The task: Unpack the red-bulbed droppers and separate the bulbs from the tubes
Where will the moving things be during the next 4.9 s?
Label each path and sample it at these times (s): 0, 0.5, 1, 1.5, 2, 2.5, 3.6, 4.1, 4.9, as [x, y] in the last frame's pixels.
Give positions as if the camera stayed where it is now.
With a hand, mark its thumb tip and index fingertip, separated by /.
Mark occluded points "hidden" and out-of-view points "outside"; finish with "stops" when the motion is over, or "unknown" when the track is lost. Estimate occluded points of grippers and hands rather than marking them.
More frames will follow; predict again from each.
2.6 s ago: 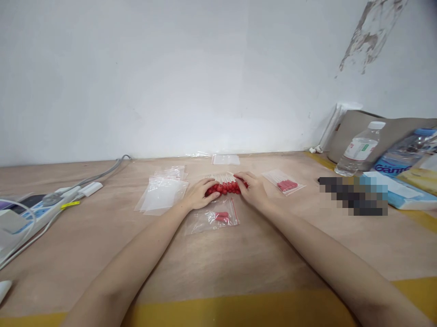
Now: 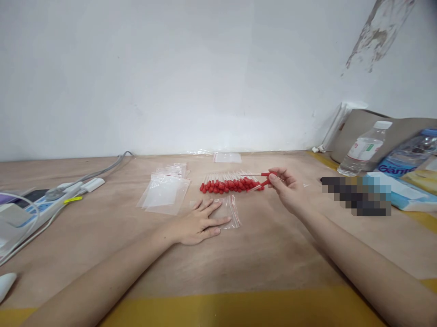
clear zip bag: [222, 214] [217, 210] [216, 215] [216, 213] [217, 216] [222, 220] [158, 195] stops
clear zip bag: [286, 181] [286, 181] [286, 181] [286, 181] [286, 181] [286, 181] [210, 213] [216, 222] [211, 229]
bunch of red-bulbed droppers: [263, 179] [221, 216] [197, 187] [199, 184] hidden hidden hidden hidden hidden
left hand: [218, 234]/[229, 220] [224, 208]/[221, 203] [203, 184]/[200, 175] [207, 182]/[203, 175] [219, 197]/[223, 195] [227, 226]/[231, 204] [161, 184]/[153, 175] [230, 223]/[232, 202] [230, 218]/[234, 214]
right hand: [270, 176]/[270, 172] [227, 228]/[216, 228] [234, 226]/[228, 219] [234, 227]/[227, 217] [235, 228]/[225, 219] [258, 192]/[258, 197] [242, 218]/[228, 210] [239, 212]/[241, 212] [229, 221]/[232, 222]

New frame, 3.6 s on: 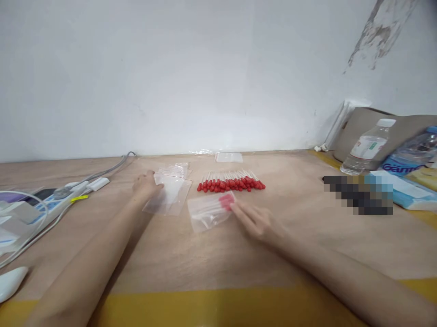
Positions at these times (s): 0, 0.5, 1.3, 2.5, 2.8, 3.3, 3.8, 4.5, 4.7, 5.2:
clear zip bag: [212, 211] [217, 220] [212, 228] [212, 227] [212, 230] [212, 225] [221, 220] stops
left hand: [164, 183]/[156, 174] [231, 222]/[234, 201] [231, 216]/[235, 213] [229, 211]/[229, 216] [228, 215]/[225, 220] [222, 210]/[228, 213] [221, 227]/[226, 206] stops
right hand: [242, 216]/[229, 208] [240, 211]/[242, 211] [230, 219]/[233, 221] [236, 215]/[231, 221] [234, 217]/[235, 226] [239, 219]/[233, 221] [232, 216]/[229, 213] [235, 213]/[234, 210] [236, 222]/[230, 212] [234, 217]/[231, 213]

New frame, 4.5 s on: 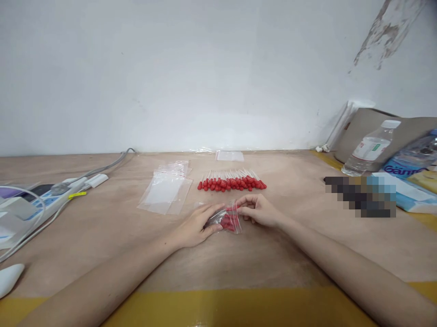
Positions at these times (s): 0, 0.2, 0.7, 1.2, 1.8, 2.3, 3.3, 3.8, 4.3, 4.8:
bunch of red-bulbed droppers: [230, 215] [233, 213] [234, 212] [238, 209] [286, 170] [264, 178] [266, 180] [265, 184] hidden hidden
bunch of red-bulbed droppers: [227, 224] [226, 223] [226, 223] [227, 222] [226, 223] [226, 223] [227, 224] [227, 223] [225, 221] [228, 215]
right hand: [235, 212]/[234, 210] [237, 221]/[231, 211] [235, 217]/[232, 212] [239, 211]/[238, 204] [289, 170]/[291, 166] [265, 181]/[259, 176] [269, 181]/[268, 178] [270, 179]/[269, 180] [232, 229]/[227, 224] [234, 217]/[229, 215]

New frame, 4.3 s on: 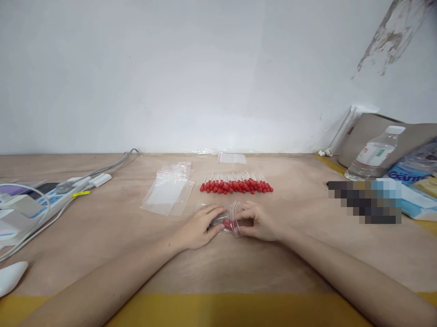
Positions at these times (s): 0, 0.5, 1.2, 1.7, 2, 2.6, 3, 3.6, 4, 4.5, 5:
clear zip bag: [224, 221] [225, 222] [227, 222] [230, 221] [223, 218] [221, 227] [221, 227] [211, 230] [212, 228] [155, 195] [159, 196]
bunch of red-bulbed droppers: [228, 223] [231, 217] [239, 215] [252, 214] [270, 194] [270, 178] [266, 183] hidden hidden hidden hidden
left hand: [225, 226]/[229, 210] [225, 229]/[229, 208] [225, 232]/[230, 208] [224, 231]/[229, 208] [224, 228]/[220, 215] [225, 231]/[234, 213] [224, 230]/[233, 213] [212, 206]/[214, 196] [211, 212]/[206, 197] [162, 188]/[153, 177] [203, 192]/[199, 190]
right hand: [235, 232]/[230, 226] [237, 219]/[232, 217] [239, 223]/[236, 216] [255, 219]/[255, 212] [278, 190]/[276, 187] [268, 180]/[266, 177] [266, 182]/[261, 180] [234, 226]/[225, 212] [231, 232]/[222, 217] [233, 227]/[227, 216] [234, 228]/[227, 215]

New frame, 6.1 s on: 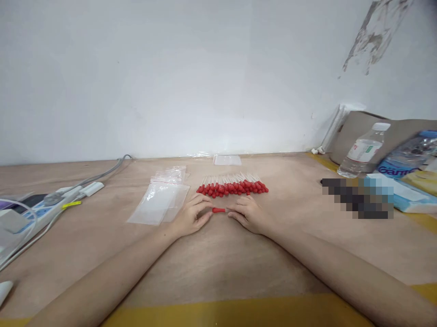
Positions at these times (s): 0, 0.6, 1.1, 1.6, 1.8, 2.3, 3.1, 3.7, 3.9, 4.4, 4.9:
red dropper bulb: [218, 210] [219, 214] [218, 219] [201, 202] [192, 198] [189, 201] stops
red dropper bulb: hidden hidden hidden hidden hidden hidden [204, 194] [217, 213] [218, 214] [221, 218] [193, 193]
clear dropper tube: [227, 211] [224, 215] [225, 219] [235, 201] [234, 200] [235, 201] hidden hidden hidden hidden hidden
clear dropper tube: hidden hidden hidden hidden hidden hidden [208, 184] [227, 213] [227, 215] [227, 219] [236, 199]
left hand: [212, 215]/[218, 207] [222, 215]/[220, 219] [219, 219]/[215, 225] [199, 202]/[201, 207] [195, 200]/[198, 193] [198, 199]/[195, 191] [199, 199]/[203, 196] [221, 219]/[226, 203] [225, 217]/[229, 212] [222, 220]/[224, 222] [192, 196]/[197, 191]
right hand: [230, 214]/[226, 211] [228, 216]/[230, 219] [230, 220]/[229, 217] [245, 205]/[237, 198] [241, 206]/[236, 205] [230, 218]/[231, 208] [236, 214]/[235, 194] [232, 216]/[227, 213] [230, 218]/[225, 215] [236, 218]/[229, 218] [248, 204]/[239, 196]

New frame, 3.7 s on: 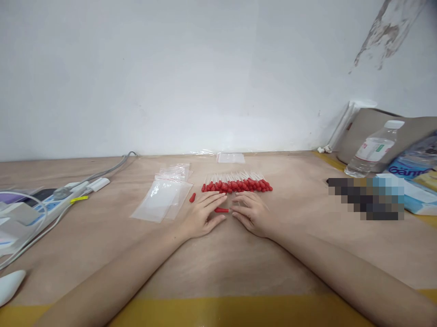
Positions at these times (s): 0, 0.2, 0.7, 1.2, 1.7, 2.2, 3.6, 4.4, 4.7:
red dropper bulb: [221, 210] [222, 212] [224, 216] [197, 190] hidden hidden [193, 197] [193, 197] hidden
clear dropper tube: [231, 211] [230, 212] [230, 216] [239, 197] [240, 201] hidden hidden hidden hidden
clear dropper tube: hidden hidden hidden hidden hidden hidden [227, 210] [228, 215] [242, 196]
left hand: [224, 216]/[229, 200] [228, 215]/[233, 209] [225, 217]/[227, 219] [196, 193]/[201, 189] [192, 190]/[189, 183] [204, 182]/[200, 190] [224, 214]/[228, 209] [220, 216]/[223, 218] [194, 196]/[199, 192]
right hand: [235, 214]/[230, 210] [233, 215]/[228, 213] [239, 216]/[232, 216] [251, 202]/[243, 193] [243, 207]/[243, 206] [238, 214]/[239, 205] [233, 215]/[227, 207] [243, 216]/[231, 216] [254, 199]/[247, 194]

